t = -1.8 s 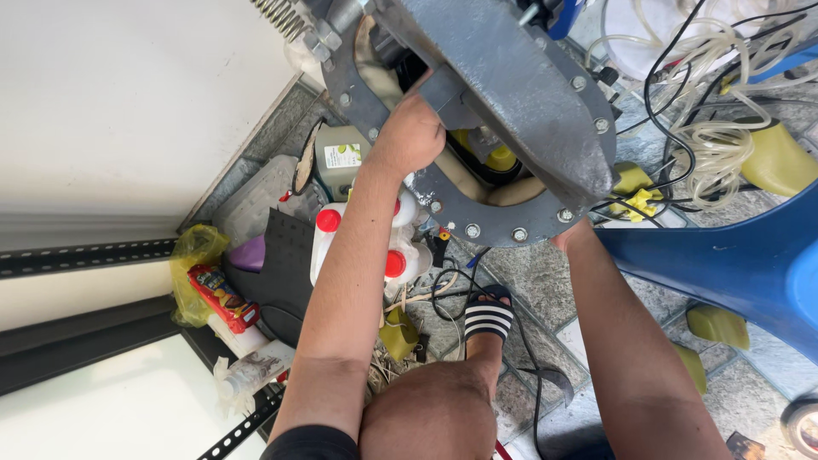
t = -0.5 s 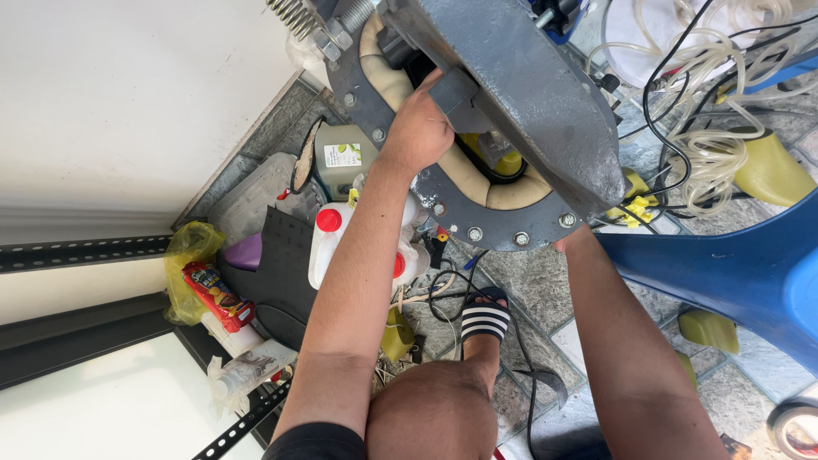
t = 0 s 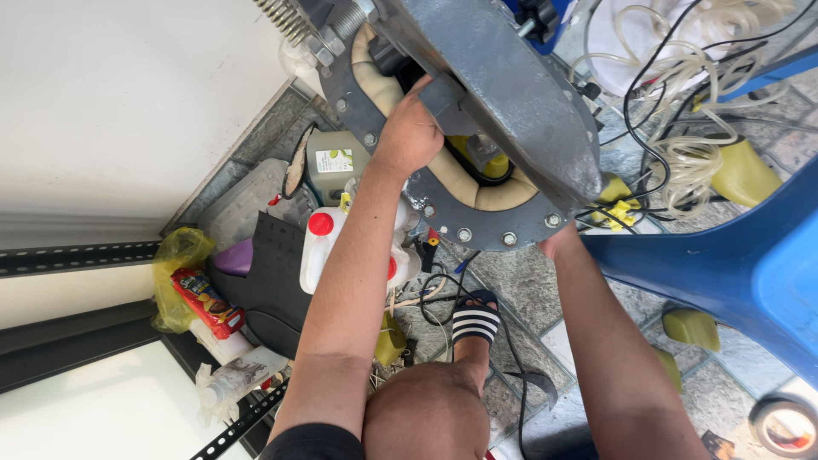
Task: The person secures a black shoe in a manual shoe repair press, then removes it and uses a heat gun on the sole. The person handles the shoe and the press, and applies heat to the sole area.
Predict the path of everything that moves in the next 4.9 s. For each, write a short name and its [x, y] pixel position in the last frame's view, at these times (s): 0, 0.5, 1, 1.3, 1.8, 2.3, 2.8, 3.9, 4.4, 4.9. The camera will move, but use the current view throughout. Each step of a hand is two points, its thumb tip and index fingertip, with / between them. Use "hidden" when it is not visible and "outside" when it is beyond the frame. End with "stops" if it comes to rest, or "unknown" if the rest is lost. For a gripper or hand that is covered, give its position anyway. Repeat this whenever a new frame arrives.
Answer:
gray swiveling clamp of the shoe press: [447, 103] [451, 94] [450, 88] [450, 92] [456, 89] [456, 89] [456, 89] hidden hidden hidden
left hand: [437, 115]/[455, 101] [433, 108]/[448, 82] [436, 109]/[445, 94] [434, 112]/[445, 99] [401, 140]/[416, 76] [434, 250]/[420, 191] [507, 136]/[416, 82] [605, 225]/[428, 47] [600, 228]/[419, 66] [586, 219]/[409, 80]
right hand: [536, 209]/[530, 191] [546, 357]/[532, 324] [569, 426]/[552, 385] [569, 427]/[552, 388] [569, 425]/[553, 387] [544, 384]/[530, 367] [629, 308]/[608, 280] [531, 184]/[536, 160] [468, 202]/[488, 166] [500, 180]/[476, 159]

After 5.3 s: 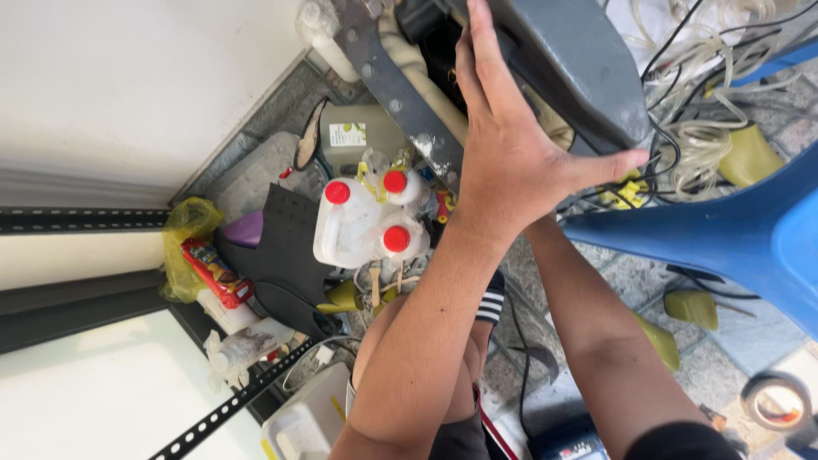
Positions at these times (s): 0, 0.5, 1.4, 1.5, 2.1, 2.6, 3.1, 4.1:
gray swiveling clamp of the shoe press: hidden hidden [612, 152] [613, 157] [624, 132] stops
left hand: [644, 162]/[468, 17] [661, 181]/[469, 5] [686, 178]/[576, 57] [685, 191]/[585, 86] [481, 121]/[472, 117] [481, 151]/[469, 126] [474, 154]/[467, 132] [440, 73]/[486, 62]
right hand: [503, 162]/[494, 145] [661, 186]/[638, 200] [730, 92]/[670, 94] [735, 97]/[697, 114] [503, 109]/[537, 85] [514, 140]/[533, 119] [495, 133]/[536, 113] [489, 98]/[529, 62]

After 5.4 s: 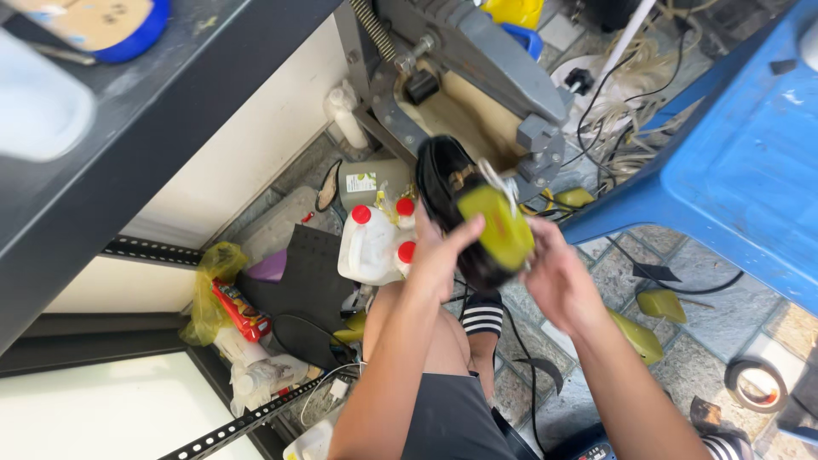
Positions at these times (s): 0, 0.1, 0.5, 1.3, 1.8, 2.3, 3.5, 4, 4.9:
black loafer with green shoe last: [470, 211] [499, 248] [654, 378] [681, 425] [693, 439] [694, 419] outside outside [782, 443]
left hand: [481, 219]/[439, 183] [516, 286]/[460, 225] [697, 430]/[663, 332] [746, 382]/[738, 358] [788, 401]/[772, 376] [735, 334]/[764, 350] outside outside/[770, 439] outside/[773, 415]
right hand: [557, 252]/[525, 224] [597, 298]/[548, 284] [708, 457]/[674, 388] outside/[793, 456] outside outside/[796, 447] outside outside outside

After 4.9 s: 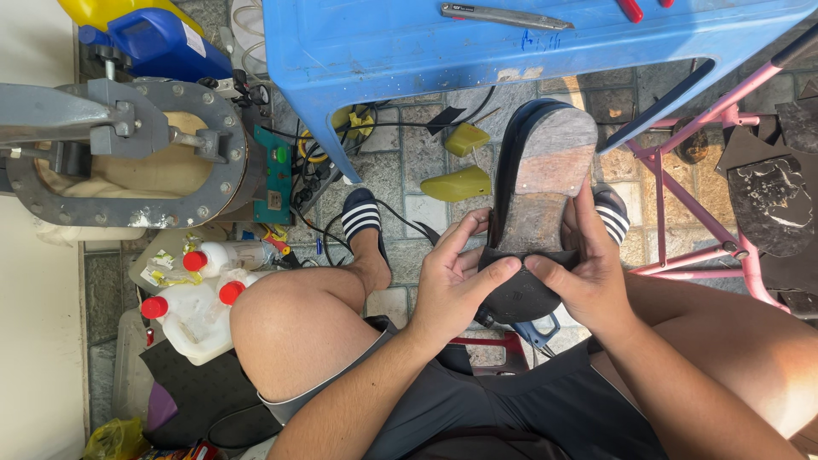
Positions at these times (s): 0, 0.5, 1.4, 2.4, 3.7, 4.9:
black loafer with green shoe last: [537, 211] [539, 214] [489, 222] [472, 181] [480, 187] [485, 188]
left hand: [509, 263]/[492, 210] [489, 244]/[492, 215] [488, 254]/[471, 224] [454, 184]/[457, 160] [466, 211]/[457, 184] [480, 212]/[468, 184]
right hand: [528, 264]/[580, 168] [554, 243]/[582, 175] [489, 232]/[494, 210] [459, 193]/[491, 163] [481, 220]/[498, 196] [494, 219]/[503, 198]

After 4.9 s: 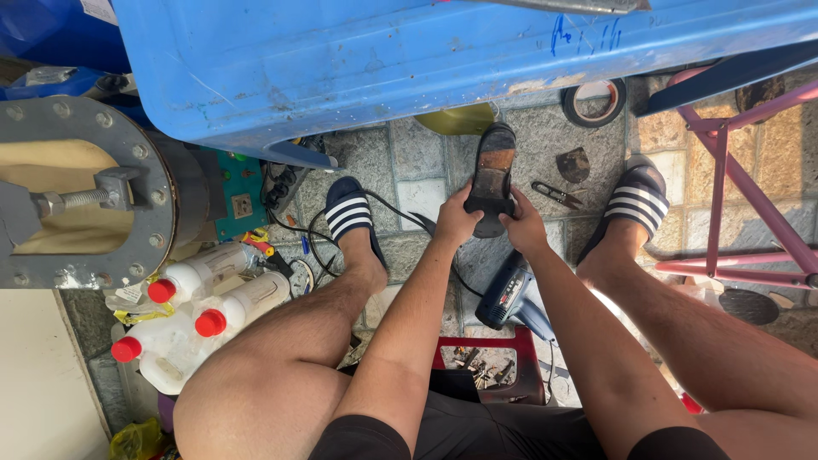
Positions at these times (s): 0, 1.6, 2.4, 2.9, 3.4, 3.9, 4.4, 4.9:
black loafer with green shoe last: [491, 180] [426, 210] [427, 210] [423, 206] [420, 207] [429, 212] [432, 212] [424, 211]
dark blue heat gun: [510, 290] [510, 290] [510, 290] [510, 290] [520, 290] [511, 268] [556, 250] [559, 218]
black rubber heel piece: hidden outside [646, 219] [520, 193] [501, 198] stops
left hand: [482, 213]/[469, 177] [420, 233]/[398, 212] [417, 224]/[402, 202] [407, 224]/[393, 199] [409, 223]/[388, 204] [423, 255]/[397, 200] [423, 256]/[408, 203] [420, 253]/[392, 204]
right hand: [501, 217]/[513, 188] [649, 259]/[652, 233] unknown

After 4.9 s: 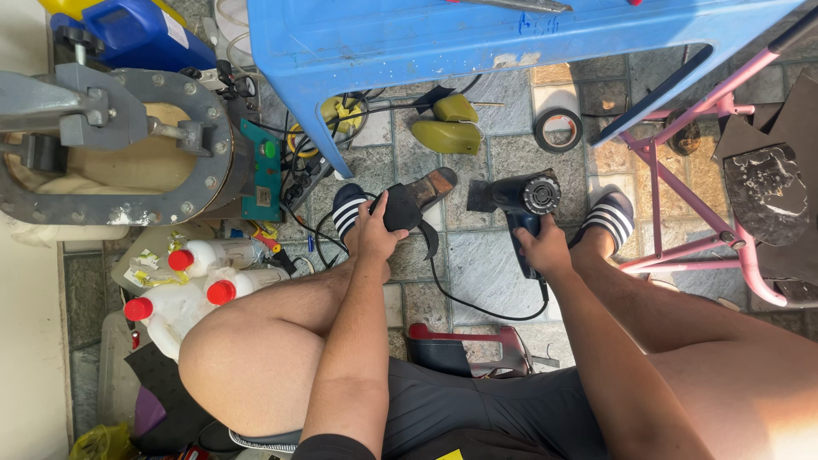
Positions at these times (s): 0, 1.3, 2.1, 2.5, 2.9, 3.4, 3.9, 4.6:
dark blue heat gun: [525, 202] [510, 197] [503, 193] [508, 189] [509, 192] [512, 200] [510, 190] [522, 185]
left hand: [409, 237]/[385, 193] [410, 230]/[398, 205] [409, 236]/[387, 193] [406, 232]/[382, 192] [394, 222]/[362, 196] [387, 216]/[369, 195] [387, 219]/[372, 191] [393, 219]/[374, 194]
right hand: [519, 231]/[531, 226] [511, 226]/[519, 221] [503, 218]/[515, 212] [508, 217]/[518, 210] [506, 220]/[516, 212] [510, 227]/[517, 222] [505, 218]/[518, 210] [511, 211]/[529, 210]

